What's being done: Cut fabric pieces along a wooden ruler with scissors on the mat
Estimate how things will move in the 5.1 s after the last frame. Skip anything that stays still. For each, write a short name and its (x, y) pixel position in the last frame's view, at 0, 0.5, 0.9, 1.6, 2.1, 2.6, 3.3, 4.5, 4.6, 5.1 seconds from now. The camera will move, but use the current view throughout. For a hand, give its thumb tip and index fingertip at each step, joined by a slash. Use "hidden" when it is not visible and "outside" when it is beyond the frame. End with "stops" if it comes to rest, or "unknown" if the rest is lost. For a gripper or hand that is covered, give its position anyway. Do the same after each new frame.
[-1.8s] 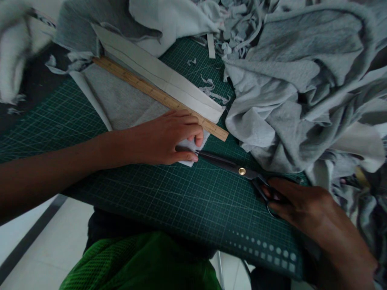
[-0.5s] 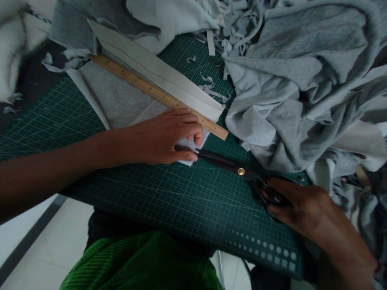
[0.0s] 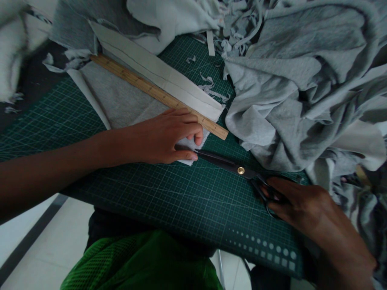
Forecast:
black tailor scissors with brass pivot: (241, 171) (241, 171) (241, 171) (249, 169) (243, 170) (240, 170) (239, 171) (241, 171) stops
right hand: (274, 195)/(262, 189) (274, 194)/(264, 192) (275, 192)/(263, 187) (285, 193)/(273, 193) (277, 194)/(266, 192) (274, 194)/(265, 195) (272, 197)/(262, 197) (275, 194)/(259, 187) stops

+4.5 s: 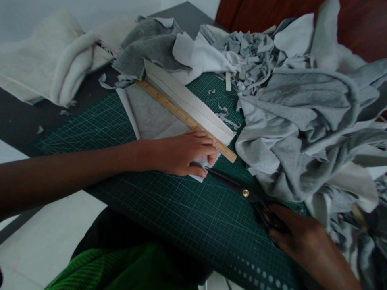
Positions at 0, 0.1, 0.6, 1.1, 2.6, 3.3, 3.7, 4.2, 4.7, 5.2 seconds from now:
black tailor scissors with brass pivot: (246, 193) (246, 193) (246, 194) (245, 194) (244, 193) (248, 194) (246, 195) (246, 196) (249, 196) (256, 181)
left hand: (204, 176)/(209, 168) (204, 176)/(209, 168) (204, 175)/(209, 167) (204, 176)/(208, 168) (204, 176)/(207, 167) (204, 176)/(208, 168) (204, 175)/(207, 168) (204, 175)/(208, 168) (205, 176)/(208, 168) (207, 167)/(206, 172)
right hand: (277, 222)/(262, 212) (278, 221)/(262, 212) (278, 222)/(261, 212) (277, 222)/(261, 215) (277, 223)/(261, 213) (280, 222)/(264, 215) (279, 224)/(262, 214) (280, 227)/(262, 218) (282, 226)/(266, 218) (281, 212)/(269, 200)

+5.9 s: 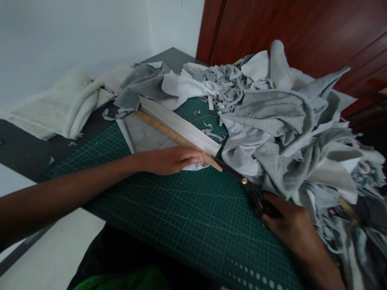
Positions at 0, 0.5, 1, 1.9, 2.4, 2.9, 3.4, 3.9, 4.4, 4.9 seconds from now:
black tailor scissors with brass pivot: (244, 181) (245, 182) (243, 186) (240, 187) (239, 187) (240, 187) (238, 190) (241, 188) stops
right hand: (266, 209)/(255, 199) (266, 209)/(255, 200) (266, 213)/(255, 206) (257, 209)/(254, 207) (256, 209)/(252, 205) (256, 209)/(252, 203) (254, 209)/(253, 207) (256, 210)/(256, 204) stops

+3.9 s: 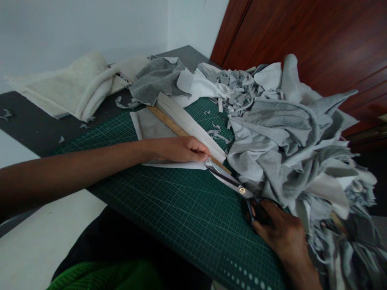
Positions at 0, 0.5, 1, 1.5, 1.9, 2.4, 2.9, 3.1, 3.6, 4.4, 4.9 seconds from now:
black tailor scissors with brass pivot: (242, 190) (241, 190) (243, 190) (242, 189) (243, 189) (248, 189) (253, 184) (250, 184) (244, 183) stops
grey fabric piece with folded white edges: (172, 135) (172, 134) (172, 134) (172, 134) (172, 134) (172, 135) (174, 138) (176, 141) (177, 144) (180, 146) (180, 146)
left hand: (206, 160)/(202, 167) (207, 160)/(204, 169) (208, 161)/(202, 168) (207, 159)/(205, 168) (207, 159)/(205, 168) (208, 161)/(209, 167) (215, 175)/(210, 179) (206, 191)/(207, 190) (194, 201)/(198, 194) (191, 198)/(193, 201) (191, 192)/(193, 195)
right hand: (256, 213)/(255, 208) (254, 213)/(254, 207) (255, 215)/(254, 207) (255, 213)/(254, 206) (255, 212)/(254, 206) (259, 213)/(255, 206) (264, 211)/(257, 201) (263, 210)/(255, 201) (259, 209)/(251, 200) stops

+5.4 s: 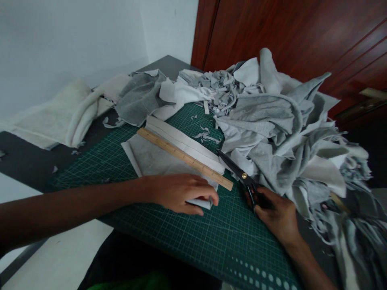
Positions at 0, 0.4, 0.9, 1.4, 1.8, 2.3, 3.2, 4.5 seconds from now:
black tailor scissors with brass pivot: (244, 176) (239, 174) (235, 165) (231, 163) (235, 168) (237, 170) (235, 166) (228, 174)
wooden ruler: (183, 157) (183, 157) (183, 157) (183, 157) (183, 157) (183, 157) (183, 157) (169, 157)
grey fabric piece with folded white edges: (168, 160) (164, 163) (165, 165) (163, 155) (158, 151) (160, 150) (157, 150) (156, 160)
left hand: (203, 213)/(213, 210) (205, 194)/(212, 204) (205, 213)/(218, 195) (188, 207)/(208, 183) (197, 180)/(198, 178) (194, 200)/(210, 175) (185, 146)/(191, 137) (186, 163)/(190, 159)
right hand: (257, 201)/(250, 195) (252, 197)/(247, 189) (248, 189)/(243, 183) (248, 188)/(243, 180) (252, 192)/(246, 186) (254, 194)/(247, 188) (250, 191)/(243, 185) (249, 195)/(240, 189)

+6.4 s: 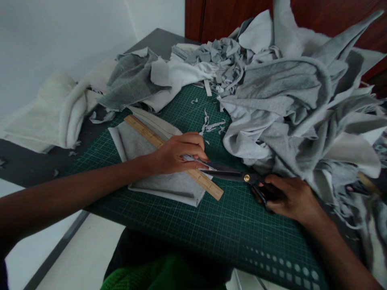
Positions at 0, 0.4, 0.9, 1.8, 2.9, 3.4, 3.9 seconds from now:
black tailor scissors with brass pivot: (247, 178) (247, 178) (252, 176) (239, 182) (239, 183) (248, 175) (247, 175)
left hand: (211, 169)/(207, 166) (211, 167)/(207, 167) (210, 168)/(211, 167) (210, 166)/(200, 167) (209, 167)/(204, 169) (206, 164)/(208, 168) (208, 155)/(198, 158)
right hand: (270, 191)/(261, 189) (270, 188)/(263, 188) (261, 190)/(268, 193) (248, 196)/(254, 199) (245, 196)/(253, 199) (247, 192)/(258, 196) (248, 191)/(257, 195)

